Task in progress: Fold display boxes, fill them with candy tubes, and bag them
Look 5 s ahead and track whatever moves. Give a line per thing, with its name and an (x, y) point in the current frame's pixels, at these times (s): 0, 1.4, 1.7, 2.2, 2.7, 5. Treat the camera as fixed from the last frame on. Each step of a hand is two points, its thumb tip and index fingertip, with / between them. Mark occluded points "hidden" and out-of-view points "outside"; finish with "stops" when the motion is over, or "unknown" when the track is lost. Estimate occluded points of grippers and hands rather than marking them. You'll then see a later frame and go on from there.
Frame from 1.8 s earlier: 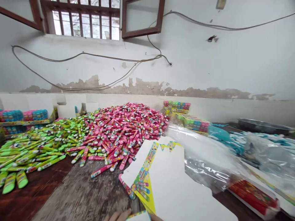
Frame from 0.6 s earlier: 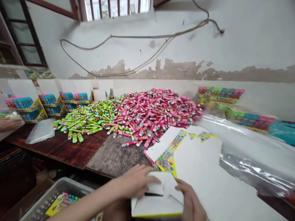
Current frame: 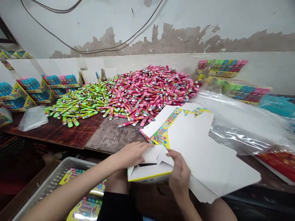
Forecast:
yellow and white display box: (150, 166) (143, 142) (137, 128) (139, 128) (141, 134) hidden
left hand: (143, 159)/(153, 146) (124, 130)/(127, 137) (113, 135)/(114, 129) (127, 144)/(127, 146) (123, 144)/(126, 140) unknown
right hand: (177, 157)/(167, 155) (172, 131)/(155, 137) (149, 141)/(159, 133) (136, 143)/(136, 143) (138, 142)/(138, 144) unknown

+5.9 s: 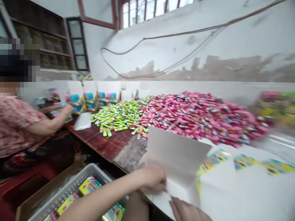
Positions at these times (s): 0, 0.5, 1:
yellow and white display box: (174, 169) (169, 166) (167, 161)
left hand: (168, 192)/(166, 187) (165, 186)/(164, 184) (151, 178)/(152, 176)

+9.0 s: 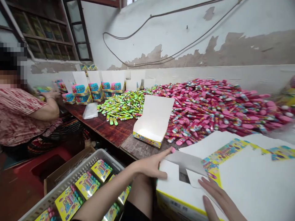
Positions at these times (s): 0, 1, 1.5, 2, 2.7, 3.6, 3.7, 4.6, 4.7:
yellow and white display box: (187, 187) (187, 194) (185, 194) (185, 192) (194, 211) (179, 152) (180, 154) (175, 153) (178, 153)
left hand: (168, 180)/(171, 146) (177, 183)/(190, 187) (172, 181)/(187, 187) (171, 183)/(193, 180) (179, 173)/(180, 175) (165, 171)/(165, 166) (161, 167)/(159, 167) (167, 196)/(161, 176) (164, 190)/(165, 175)
right hand: (202, 196)/(199, 181) (210, 200)/(206, 195) (210, 196)/(203, 193) (208, 198)/(201, 185) (235, 185)/(210, 184) (168, 170)/(168, 169) (168, 169)/(168, 169) (173, 172)/(168, 172) (179, 187)/(169, 177)

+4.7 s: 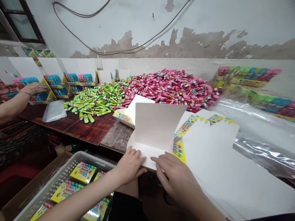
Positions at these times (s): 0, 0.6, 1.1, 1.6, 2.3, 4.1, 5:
yellow and white display box: (154, 136) (112, 85) (127, 108) (122, 107) (129, 105) stops
yellow and white display box: (219, 165) (219, 165) (219, 165) (223, 163) (230, 153) (168, 175) (170, 165)
pink candy tube: (162, 138) (162, 138) (162, 138) (162, 138) (158, 133) stops
left hand: (146, 170)/(146, 158) (119, 115)/(120, 112) (123, 131)/(120, 125) (118, 127)/(119, 122) (157, 146)/(159, 139) (147, 156)/(149, 146) (152, 155)/(157, 148)
right hand: (157, 164)/(149, 159) (163, 162)/(159, 153) (189, 170)/(195, 154) (208, 181)/(205, 163) (216, 166)/(208, 155) (189, 159)/(193, 146) (182, 161)/(177, 156)

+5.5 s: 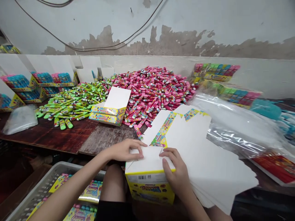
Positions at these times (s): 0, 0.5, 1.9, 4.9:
yellow and white display box: (149, 171) (150, 172) (132, 120) (116, 116)
clear plastic bags: (235, 126) (235, 126) (235, 126) (279, 148)
left hand: (142, 159)/(143, 157) (143, 160)/(153, 157) (128, 139)/(126, 141) (197, 199)/(204, 162)
right hand: (165, 158)/(162, 157) (165, 158)/(164, 157) (131, 136)/(133, 134) (286, 187)/(294, 176)

